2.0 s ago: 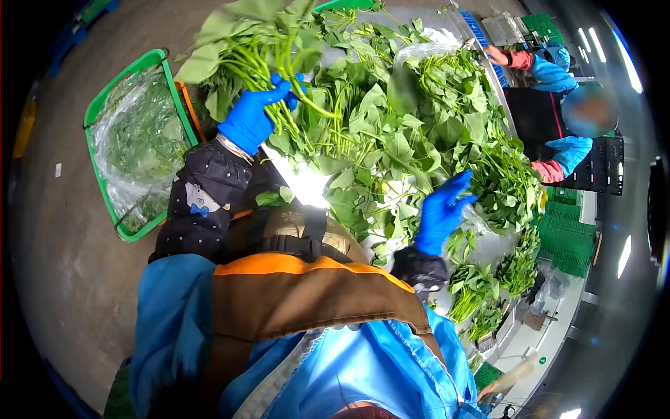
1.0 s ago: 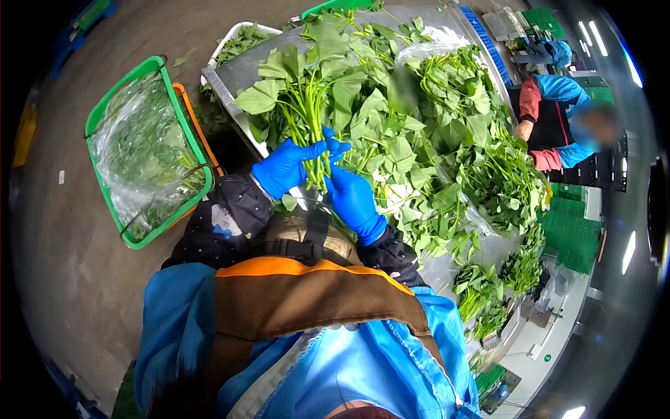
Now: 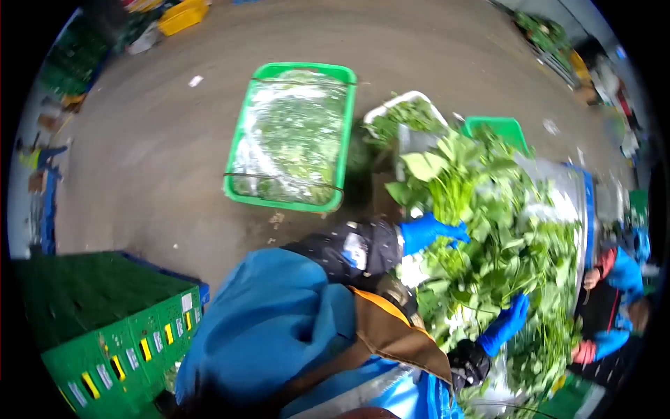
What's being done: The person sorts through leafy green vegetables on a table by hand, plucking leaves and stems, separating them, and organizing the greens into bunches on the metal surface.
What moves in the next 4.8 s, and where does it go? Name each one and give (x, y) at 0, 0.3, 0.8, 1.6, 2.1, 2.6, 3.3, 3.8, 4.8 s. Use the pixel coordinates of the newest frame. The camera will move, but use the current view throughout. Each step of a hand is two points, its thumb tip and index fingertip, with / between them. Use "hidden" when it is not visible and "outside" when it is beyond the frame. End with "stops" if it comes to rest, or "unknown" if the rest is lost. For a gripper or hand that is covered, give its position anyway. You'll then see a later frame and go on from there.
bunch of leafy greens: (450, 189) (460, 199) (462, 204) (470, 208) (471, 187) (458, 176) (470, 207) (450, 173) (449, 186)
left hand: (462, 237)/(465, 230) (462, 241)/(465, 236) (476, 261)/(475, 247) (473, 258)/(466, 242) (489, 241)/(490, 230) (475, 226)/(473, 217) (467, 257)/(474, 247) (459, 210)/(461, 205) (458, 223)/(461, 217)
right hand: (514, 294)/(516, 287) (492, 287)/(493, 288) (464, 275)/(463, 273) (484, 266)/(480, 254) (480, 303)/(513, 278) (471, 298)/(497, 282) (460, 266)/(446, 269) (455, 282)/(456, 279) (460, 261)/(465, 268)

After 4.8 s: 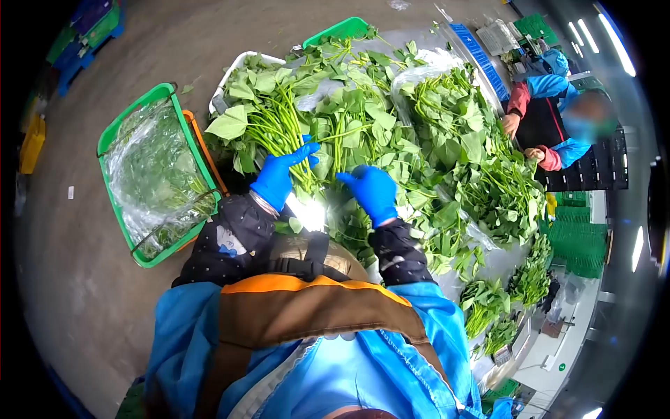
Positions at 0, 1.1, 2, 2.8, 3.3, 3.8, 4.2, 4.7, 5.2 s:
bunch of leafy greens: (272, 120) (316, 114) (430, 204) (484, 272) (483, 271) (478, 283) (528, 320) (478, 310) hidden
left hand: (304, 147)/(308, 138) (336, 167)/(339, 152) (414, 249)/(416, 233) (470, 299)/(469, 294) (472, 293)/(470, 287) (444, 312)/(449, 299) (463, 326)/(462, 320) (422, 300)/(421, 298) (389, 240)/(392, 222)
right hand: (343, 176)/(356, 178) (343, 186)/(351, 176) (430, 240)/(419, 228) (478, 294)/(473, 289) (442, 317)/(442, 310) (471, 316)/(480, 303) (516, 330)/(524, 329) (480, 326)/(486, 324) (489, 281)/(488, 272)

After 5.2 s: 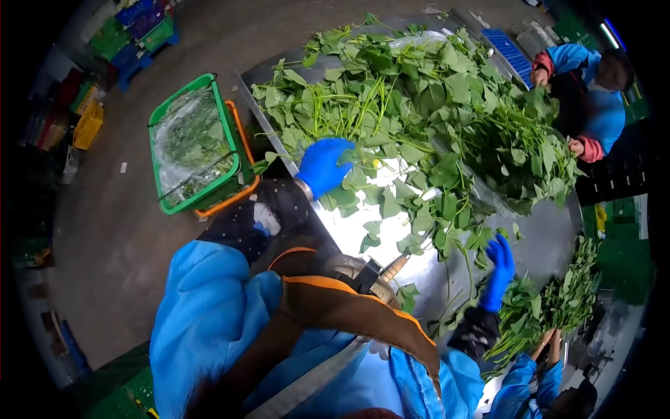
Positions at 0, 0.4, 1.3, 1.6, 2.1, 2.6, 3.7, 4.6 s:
bunch of leafy greens: hidden hidden (339, 48) (353, 52) (302, 71) (308, 68) (301, 49) (302, 63)
left hand: (352, 168)/(355, 149) (332, 173)/(335, 146) (314, 95)/(323, 98) (310, 119)/(314, 108) (311, 98)/(323, 106) (314, 107)/(326, 115) (310, 72)/(324, 72) (315, 90)/(322, 95)
right hand: (499, 248)/(498, 238) (353, 121)/(365, 127) (327, 103)/(321, 103) (344, 109)/(337, 112) (377, 118)/(377, 127) (318, 99)/(318, 99) (368, 107)/(366, 103) (335, 111)/(332, 107)

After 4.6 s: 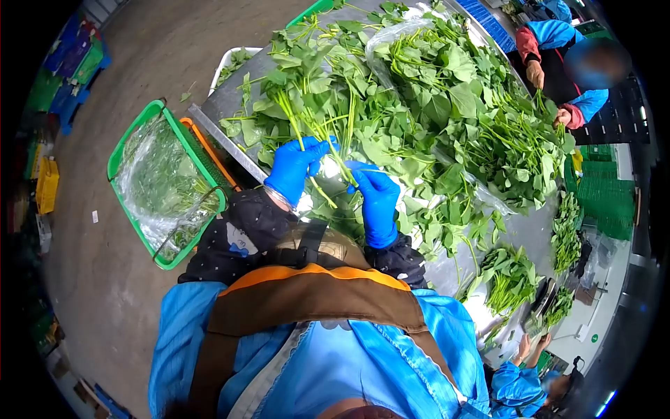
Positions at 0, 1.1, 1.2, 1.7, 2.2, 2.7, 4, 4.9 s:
bunch of leafy greens: (298, 107) (315, 119) (312, 116) (272, 122) (301, 123) (270, 144) (256, 112) (271, 121)
left hand: (325, 145)/(333, 146) (328, 162)/(329, 159) (328, 161)/(329, 160) (309, 156)/(312, 157) (322, 161)/(327, 149) (319, 159)/(338, 157) (297, 125)/(303, 125) (298, 135)/(311, 135)
right hand: (357, 174)/(352, 165) (333, 169)/(334, 164) (334, 168)/(334, 163) (424, 158)/(418, 146) (322, 189)/(318, 194) (311, 209)/(307, 218) (400, 152)/(395, 149) (316, 172)/(310, 162)

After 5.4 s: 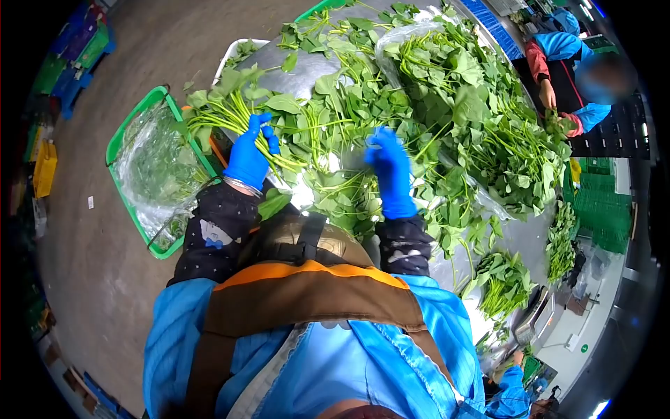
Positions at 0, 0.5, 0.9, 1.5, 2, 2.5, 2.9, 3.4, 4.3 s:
bunch of leafy greens: (232, 115) (246, 120) (254, 121) (257, 120) (292, 121) (270, 118) (272, 127) (231, 114) (286, 122)
left hand: (252, 116)/(269, 117) (271, 129)/(285, 131) (278, 135)/(290, 135) (286, 136)/(297, 134) (315, 153)/(315, 163) (300, 136)/(305, 145) (305, 149)/(305, 157) (257, 127)/(256, 130) (292, 127)/(321, 125)
right hand: (387, 144)/(378, 135) (326, 155)/(333, 155) (329, 152)/(341, 156) (373, 135)/(373, 137) (317, 175)/(321, 166) (392, 153)/(378, 142) (321, 171)/(322, 172) (428, 208)/(425, 184) (325, 189)/(323, 178)

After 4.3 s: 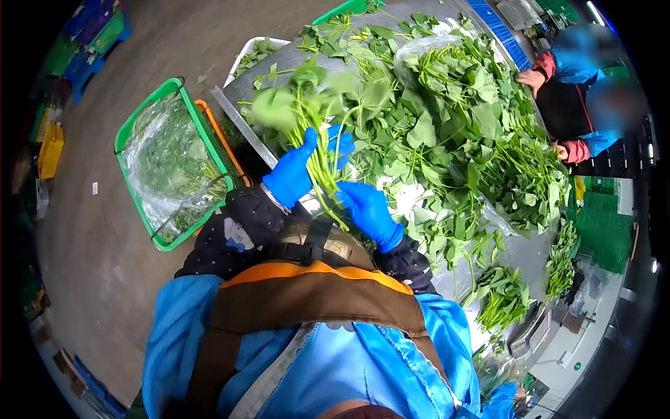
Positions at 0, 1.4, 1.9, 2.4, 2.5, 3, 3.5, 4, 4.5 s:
bunch of leafy greens: (306, 126) (504, 245) (503, 295) (508, 294) stops
heap of loose leaves and stems: (393, 147) (393, 147) (393, 147) (393, 147) (393, 147) (376, 169) (369, 162) (353, 117) (346, 93)
left hand: (313, 131)/(340, 131) (434, 278)/(436, 266) (446, 297)/(444, 294) (441, 296)/(441, 293) (440, 294)/(440, 290) (395, 188)/(397, 156) (358, 222)/(376, 213) (315, 120)/(324, 114) (344, 150)/(340, 105)
right hand: (340, 195)/(339, 184) (476, 292)/(485, 288) (485, 310)/(487, 310) (490, 312)/(502, 313) (490, 319)/(504, 319) (483, 305)/(495, 297) (443, 240)/(447, 228) (408, 143)/(405, 144) (409, 211)/(416, 202)

